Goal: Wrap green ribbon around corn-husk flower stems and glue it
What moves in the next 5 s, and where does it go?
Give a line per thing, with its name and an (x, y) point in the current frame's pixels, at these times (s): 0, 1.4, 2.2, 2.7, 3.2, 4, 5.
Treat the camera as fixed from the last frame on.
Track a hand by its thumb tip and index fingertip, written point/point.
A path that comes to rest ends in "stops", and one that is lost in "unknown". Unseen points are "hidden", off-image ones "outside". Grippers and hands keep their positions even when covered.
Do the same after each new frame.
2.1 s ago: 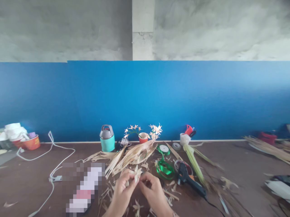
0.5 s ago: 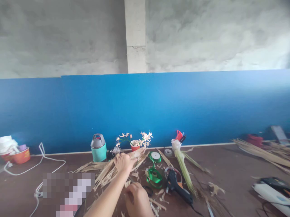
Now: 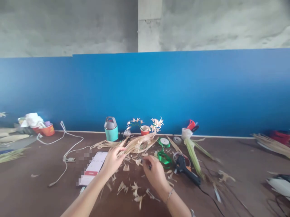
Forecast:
small corn-husk flower: (126, 149) (138, 151) (134, 155) (129, 151) (129, 153) (131, 154) (132, 152)
black scissors: (146, 163) (147, 164) (139, 170) stops
left hand: (123, 152)/(125, 149) (139, 156)/(140, 158) (135, 157)/(134, 157) (131, 155)/(131, 155) (131, 155)/(129, 155) (133, 157)/(132, 158) (133, 155)/(133, 156)
right hand: (146, 163)/(143, 163) (146, 163)/(144, 165) (169, 149)/(165, 149) (157, 154)/(153, 155) (163, 157)/(157, 155) (162, 170)/(155, 170) (149, 161)/(147, 162)

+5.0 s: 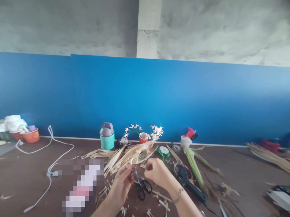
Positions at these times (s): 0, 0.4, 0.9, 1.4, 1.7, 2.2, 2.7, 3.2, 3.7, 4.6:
small corn-husk flower: (131, 163) (132, 164) (132, 164) (133, 165) (134, 166) (136, 169) (136, 170) (136, 168) (135, 171) (134, 171)
left hand: (132, 167)/(132, 168) (133, 168)/(134, 171) (133, 168)/(135, 171) (134, 167)/(135, 171) (136, 168)/(135, 171) (138, 171)/(138, 176) (136, 171)/(135, 175) (137, 171)/(136, 174) (135, 174)/(135, 178) (133, 175)/(134, 179)
right hand: (150, 174)/(147, 175) (139, 178)/(138, 178) (139, 177)/(138, 177) (139, 176)/(139, 177) (143, 171)/(142, 172) (143, 162)/(142, 161) (143, 166)/(141, 168) (142, 167)/(139, 170) (140, 169)/(138, 173) (140, 171)/(137, 174)

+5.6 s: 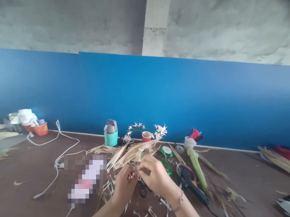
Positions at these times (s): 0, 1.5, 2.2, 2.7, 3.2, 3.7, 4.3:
small corn-husk flower: (136, 170) (138, 168) (140, 167) (140, 166) (140, 166) (139, 164) (136, 164)
left hand: (134, 173)/(134, 178) (141, 171)/(138, 173) (142, 172)/(140, 170) (141, 169)/(140, 170) (141, 170)/(141, 171) (140, 167)/(138, 171) (135, 165)/(136, 165)
right hand: (142, 169)/(139, 175) (146, 168)/(141, 167) (147, 166)/(143, 168) (146, 166)/(142, 167) (147, 166)/(143, 167) (145, 166)/(142, 165) (143, 174)/(140, 177)

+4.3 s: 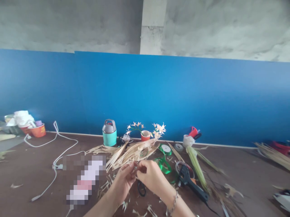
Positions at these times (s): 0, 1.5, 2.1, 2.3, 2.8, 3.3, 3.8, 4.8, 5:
small corn-husk flower: (135, 163) (131, 158) (130, 159) (130, 158) (132, 160) (131, 159) (131, 157) (136, 160) (137, 160)
left hand: (134, 164)/(135, 165) (132, 163)/(134, 161) (133, 164)/(136, 164) (132, 163)/(135, 162) (133, 163)/(135, 164) (133, 163)/(135, 165) (132, 162)/(135, 162) (138, 166)/(138, 166) (139, 168)/(138, 168)
right hand: (141, 173)/(139, 176) (138, 173)/(133, 174) (138, 173)/(133, 175) (138, 172)/(133, 175) (139, 173)/(134, 176) (138, 170)/(133, 173) (137, 170)/(132, 174) (187, 169)/(185, 171) (201, 194)/(193, 181)

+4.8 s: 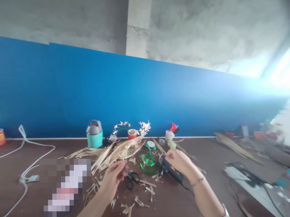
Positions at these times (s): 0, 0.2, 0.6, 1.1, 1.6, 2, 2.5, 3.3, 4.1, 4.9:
black hot glue gun: (169, 169) (169, 168) (169, 160) (142, 170) (140, 172) (142, 171) (143, 169) (147, 168) (151, 163) (141, 173)
left hand: (126, 162)/(126, 162) (127, 164)/(125, 165) (129, 165)/(127, 166) (128, 164)/(126, 166) (129, 164)/(128, 167) (127, 164)/(125, 168) (127, 165)/(125, 169) (126, 162)/(124, 167) (126, 164)/(124, 167) (130, 166)/(128, 169)
right hand: (168, 159)/(166, 161) (178, 178)/(172, 169) (172, 167)/(172, 161) (139, 174)/(141, 171) (138, 176)/(139, 174) (138, 175)/(139, 172) (139, 173)/(140, 171) (140, 175)/(140, 178) (146, 164)/(147, 167) (139, 176)/(138, 176)

